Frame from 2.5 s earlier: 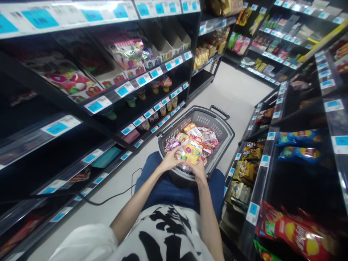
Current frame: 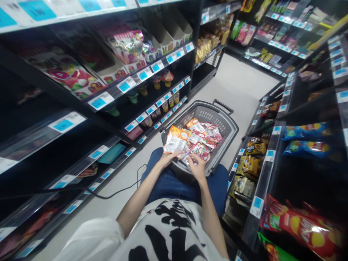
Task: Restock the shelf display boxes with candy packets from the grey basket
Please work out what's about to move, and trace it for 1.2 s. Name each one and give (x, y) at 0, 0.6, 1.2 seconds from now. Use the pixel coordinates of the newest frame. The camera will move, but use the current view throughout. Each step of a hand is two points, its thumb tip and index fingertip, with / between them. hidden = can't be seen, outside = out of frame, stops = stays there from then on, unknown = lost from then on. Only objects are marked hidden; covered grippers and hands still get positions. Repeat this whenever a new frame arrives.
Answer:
yellow-orange candy packet: (176, 141) (180, 142) (196, 156)
left hand: (181, 151)/(184, 148) (184, 154)/(183, 145) (183, 160)/(193, 154)
right hand: (189, 157)/(188, 155) (190, 156)/(188, 154) (205, 152)/(203, 154)

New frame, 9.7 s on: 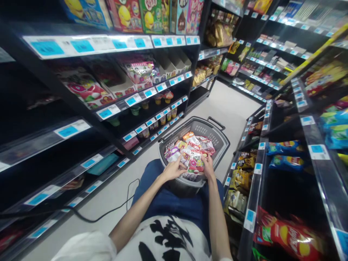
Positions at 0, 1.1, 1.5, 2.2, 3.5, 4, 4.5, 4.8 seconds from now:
left hand: (185, 171)/(184, 153) (183, 167)/(184, 154) (182, 162)/(178, 156) (183, 161)/(178, 159) (194, 161)/(188, 160) (199, 169)/(193, 162) unknown
right hand: (201, 155)/(201, 153) (203, 155)/(202, 154) (201, 153)/(200, 156) (203, 153)/(202, 155) (207, 151)/(205, 154) stops

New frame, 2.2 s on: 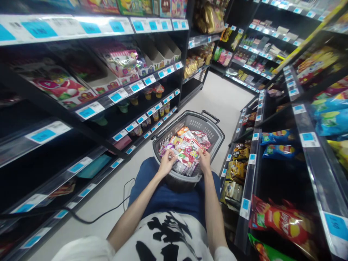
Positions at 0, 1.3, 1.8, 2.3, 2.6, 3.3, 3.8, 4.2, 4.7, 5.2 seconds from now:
red and white fruit candy packet: (188, 152) (193, 151) (192, 151) (192, 150) (193, 151) (192, 150) (196, 153) (197, 158) (200, 161) (201, 162)
left hand: (178, 157)/(174, 156) (189, 156)/(184, 156) (195, 164)/(188, 158) unknown
right hand: (198, 148)/(197, 150) (203, 146)/(201, 148) (203, 146)/(201, 149) (203, 147)/(201, 148) (202, 147)/(201, 148) (203, 147)/(202, 147) (206, 145)/(198, 146) stops

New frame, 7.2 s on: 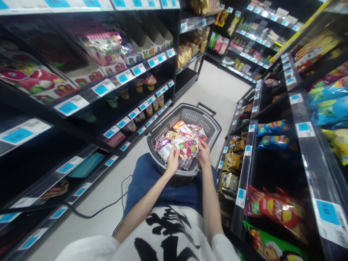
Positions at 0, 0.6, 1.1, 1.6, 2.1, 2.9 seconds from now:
red and white fruit candy packet: (186, 146) (187, 146) (183, 142) (183, 141) (9, 58) (43, 65)
left hand: (179, 148)/(178, 154) (177, 149)/(175, 151) (188, 154)/(188, 148) (174, 144)/(177, 145) (37, 63)/(51, 55) (24, 66)/(20, 51)
right hand: (198, 141)/(198, 141) (197, 142)/(196, 142) (187, 149)/(188, 148) (192, 145)/(192, 142) (188, 146)/(188, 144) (186, 147)/(185, 147)

